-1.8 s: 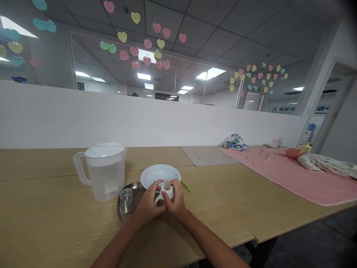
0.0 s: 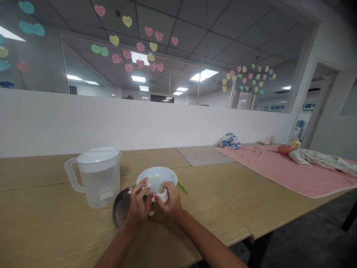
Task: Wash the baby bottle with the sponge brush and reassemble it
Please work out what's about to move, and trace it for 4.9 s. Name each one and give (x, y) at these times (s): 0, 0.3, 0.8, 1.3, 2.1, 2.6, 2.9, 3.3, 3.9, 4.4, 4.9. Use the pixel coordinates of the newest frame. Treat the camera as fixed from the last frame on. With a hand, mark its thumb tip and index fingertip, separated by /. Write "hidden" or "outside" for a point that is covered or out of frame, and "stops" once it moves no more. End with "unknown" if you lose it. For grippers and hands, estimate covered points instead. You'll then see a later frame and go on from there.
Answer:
clear bottle cap: (153, 185) (156, 184) (157, 185) (157, 185) (157, 186) (157, 186) (157, 184) (156, 185) (159, 189) stops
left hand: (150, 194)/(149, 190) (152, 194)/(152, 190) (153, 196)/(154, 190) (151, 196)/(154, 190) (151, 195)/(153, 189) (152, 195)/(154, 189) (155, 196)/(154, 185) (154, 194)/(150, 179) (157, 196)/(159, 181) (157, 195)/(158, 183) (158, 194)/(156, 182)
right hand: (156, 196)/(160, 191) (156, 196)/(160, 192) (156, 195)/(160, 191) (156, 196)/(160, 191) (156, 196)/(163, 178) (157, 197)/(162, 183) (158, 196)/(163, 185) (158, 197)/(163, 186) (158, 198)/(163, 190) stops

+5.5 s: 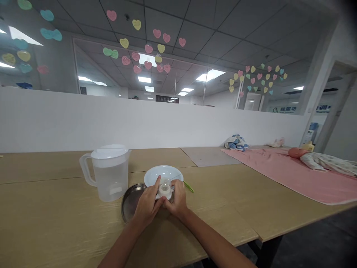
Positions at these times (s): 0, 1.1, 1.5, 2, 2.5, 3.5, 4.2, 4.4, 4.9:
clear bottle cap: (165, 185) (175, 181) (178, 178) (181, 171) (178, 177) stops
left hand: (164, 196)/(160, 177) (167, 205)/(166, 184) (169, 206)/(168, 186) (170, 206)/(167, 184) (170, 206)/(169, 183) (170, 204)/(165, 184) stops
right hand: (164, 196)/(169, 188) (175, 189)/(181, 176) (177, 187)/(182, 174) (180, 176)/(187, 167) (179, 179)/(180, 168) (177, 182)/(179, 170) (176, 181)/(181, 169) stops

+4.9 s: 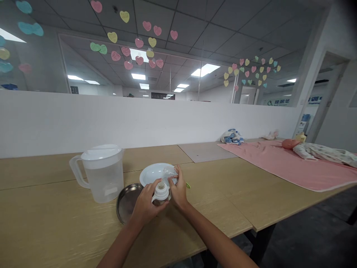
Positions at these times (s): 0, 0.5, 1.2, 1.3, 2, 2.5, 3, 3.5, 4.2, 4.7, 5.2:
clear bottle cap: (171, 174) (171, 175) (169, 176) (168, 176) (164, 178) (162, 178) hidden hidden (158, 177) stops
white collar with nipple and straw: (162, 190) (162, 190) (162, 190) (161, 190) (161, 190) (161, 190) (161, 190) (161, 189) (161, 189) (162, 186) (182, 169)
right hand: (170, 178)/(177, 165) (171, 178)/(178, 165) (172, 179)/(179, 164) (172, 179)/(176, 165) (171, 177)/(165, 175) (170, 179)/(161, 185) (169, 182)/(161, 186) (160, 195)/(160, 186) (168, 184)/(165, 174) (160, 193)/(160, 182) (177, 169)/(183, 165)

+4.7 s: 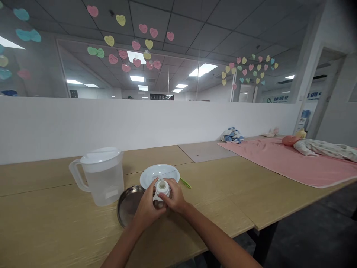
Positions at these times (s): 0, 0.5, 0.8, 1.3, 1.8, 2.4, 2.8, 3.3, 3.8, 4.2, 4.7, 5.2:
white collar with nipple and straw: (162, 187) (182, 169) (184, 169) (184, 170) (184, 169) (178, 171) (173, 173) stops
left hand: (163, 204)/(158, 179) (165, 202)/(160, 180) (166, 201)/(163, 183) (166, 201)/(164, 185) stops
right hand: (160, 194)/(160, 183) (177, 170)/(182, 166) (178, 168)/(184, 168) (179, 167)/(182, 169) (180, 167)/(183, 167) (173, 172)/(178, 167) (169, 176)/(173, 169) (169, 178)/(171, 172) (166, 180)/(169, 176) (167, 179)/(171, 178) (170, 176)/(176, 179) (171, 178)/(170, 170)

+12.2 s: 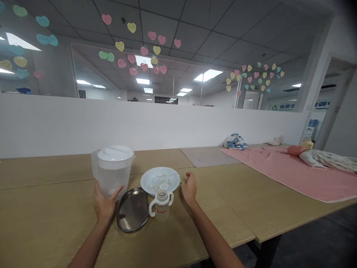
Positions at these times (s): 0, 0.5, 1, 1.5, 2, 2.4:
yellow sponge brush with green handle: (181, 181) (180, 178) (186, 163) (173, 174) stops

